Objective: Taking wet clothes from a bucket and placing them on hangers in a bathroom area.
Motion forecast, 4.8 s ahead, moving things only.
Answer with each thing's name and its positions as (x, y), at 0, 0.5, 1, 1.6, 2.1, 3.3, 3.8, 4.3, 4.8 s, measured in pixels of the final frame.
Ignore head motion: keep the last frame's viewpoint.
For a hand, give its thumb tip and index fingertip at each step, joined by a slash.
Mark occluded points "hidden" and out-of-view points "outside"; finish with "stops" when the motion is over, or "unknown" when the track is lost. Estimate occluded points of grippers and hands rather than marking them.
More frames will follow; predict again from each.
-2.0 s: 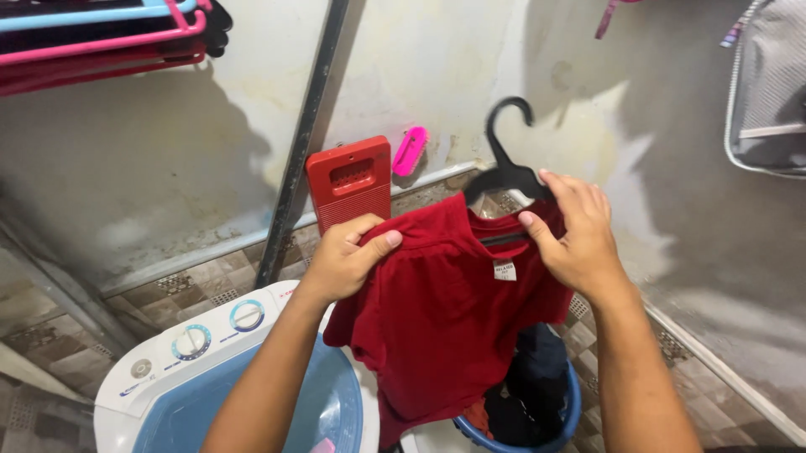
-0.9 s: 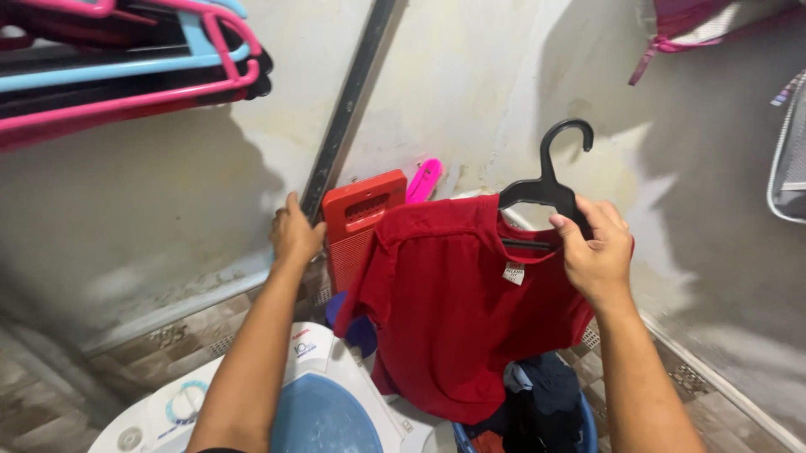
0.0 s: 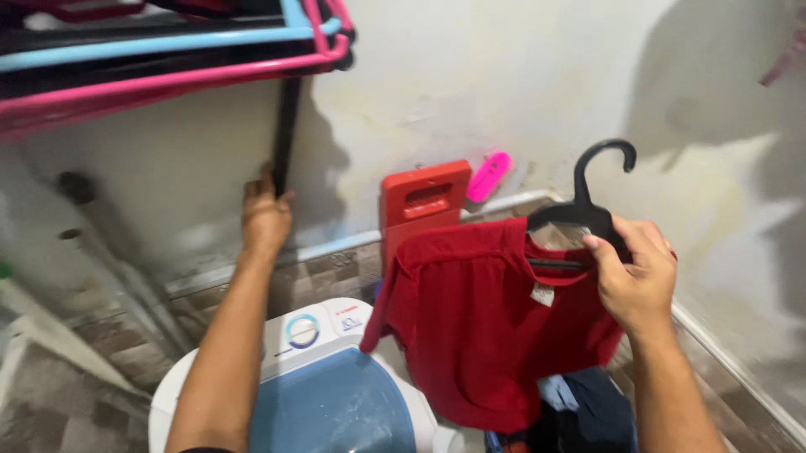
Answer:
red T-shirt on a black hanger: (489, 321) (466, 323) (444, 312) (416, 300) (316, 263) (340, 252) (330, 253) (336, 257) (341, 260)
long dark metal bar: (288, 107) (244, 107) (133, 143) hidden hidden hidden hidden hidden hidden
left hand: (289, 195)/(263, 163) (256, 186)/(229, 160) (132, 175)/(143, 170) (118, 189)/(120, 182) (124, 192)/(105, 184) (106, 201)/(103, 189) (105, 209)/(91, 199) (133, 183)/(111, 180) (145, 170)/(130, 164)
right hand: (593, 238)/(604, 218) (562, 238)/(575, 215) (511, 222)/(519, 200) (458, 207)/(463, 185) (335, 162)/(337, 139) (381, 149)/(383, 120) (371, 152)/(373, 125) (380, 157)/(383, 130) (385, 161)/(389, 134)

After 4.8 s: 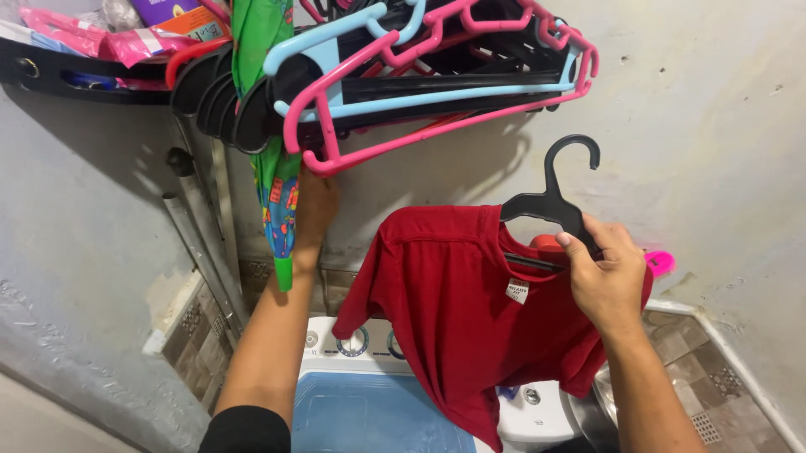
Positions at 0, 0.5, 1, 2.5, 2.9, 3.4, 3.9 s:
red T-shirt on a black hanger: (479, 312) (484, 316) (482, 317) (596, 349) (639, 325) (793, 195) outside
long dark metal bar: hidden hidden (326, 167) (415, 166) stops
left hand: (329, 166)/(319, 157) (336, 173)/(315, 140) (334, 173)/(306, 151) (547, 241)/(539, 237) (618, 209)/(604, 218) outside outside
right hand: (563, 235)/(577, 211) (568, 240)/(584, 215) (566, 241)/(581, 217) (697, 262)/(707, 238) (751, 207)/(783, 180) outside outside

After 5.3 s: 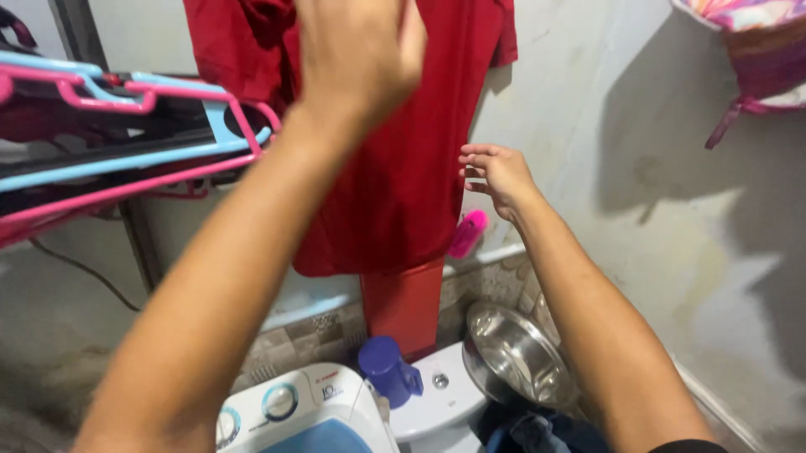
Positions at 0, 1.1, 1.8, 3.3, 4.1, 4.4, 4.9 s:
right hand: (471, 160)/(462, 152) outside outside outside outside outside outside

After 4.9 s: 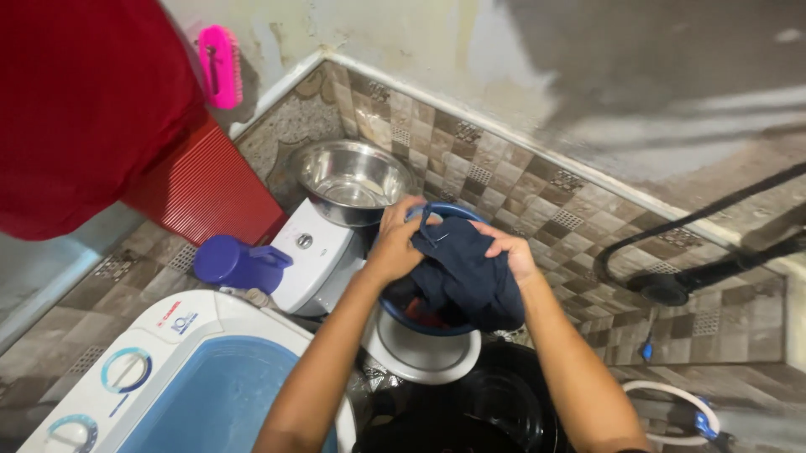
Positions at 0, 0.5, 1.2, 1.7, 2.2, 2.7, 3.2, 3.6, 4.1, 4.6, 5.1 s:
navy blue shorts: (463, 271) (428, 278) (417, 287) (478, 285) (488, 303) (607, 428) outside (630, 447) (690, 446) outside outside
left hand: (431, 244)/(432, 212) (432, 226)/(426, 230) (421, 251)/(400, 265) (491, 290)/(475, 303) (548, 346)/(540, 356) outside outside outside outside outside (707, 445)/(721, 437)
right hand: (494, 250)/(461, 224) (453, 248)/(475, 222) (467, 276)/(471, 262) (510, 310)/(512, 305) (544, 347)/(535, 347) (642, 440)/(639, 431) outside outside outside outside outside

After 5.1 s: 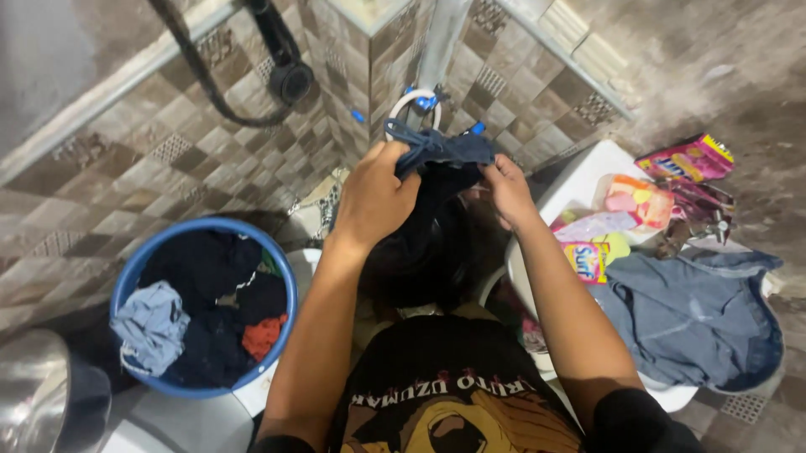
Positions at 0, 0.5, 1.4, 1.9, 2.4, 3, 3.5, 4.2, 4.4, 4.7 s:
navy blue shorts: (438, 170) (431, 181) (453, 273) (451, 265) (328, 242) (142, 258) (124, 280) (284, 262) (269, 294) (250, 296)
left hand: (414, 173)/(412, 153) (399, 175)/(397, 159) (450, 277)/(435, 256) (421, 266)/(410, 249) (273, 259)/(264, 252) (212, 296)/(146, 261) (127, 314)/(93, 310) (249, 343)/(209, 321) (218, 367)/(204, 347) (226, 370)/(212, 345)
right hand: (483, 163)/(476, 164) (467, 166)/(459, 165) (454, 226)/(440, 223) (458, 211)/(453, 204) (363, 190)/(362, 174) (156, 262)/(130, 223) (164, 272)/(140, 251) (301, 163)/(285, 143) (273, 186)/(261, 171) (242, 224)/(237, 208)

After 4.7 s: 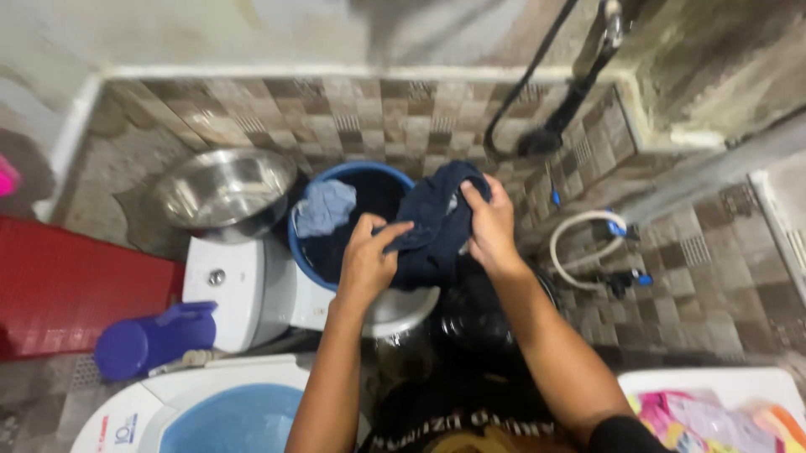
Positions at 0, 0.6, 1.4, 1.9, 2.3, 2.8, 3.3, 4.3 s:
navy blue shorts: (438, 226) (484, 232) (706, 355) (739, 394) (743, 406) (737, 407) (719, 365) (558, 336)
left hand: (393, 251)/(409, 228) (484, 261)/(479, 230) (666, 343)/(704, 333) (704, 379)/(741, 375) (711, 396)/(740, 385) (707, 395)/(741, 385) (668, 351)/(700, 339) (532, 379)/(557, 327)
right hand: (468, 187)/(472, 177) (506, 223)/(506, 211) (680, 386)/(667, 377) (713, 414)/(705, 403) (716, 427)/(716, 414) (711, 427)/(712, 412) (634, 392)/(643, 364) (620, 338)/(571, 311)

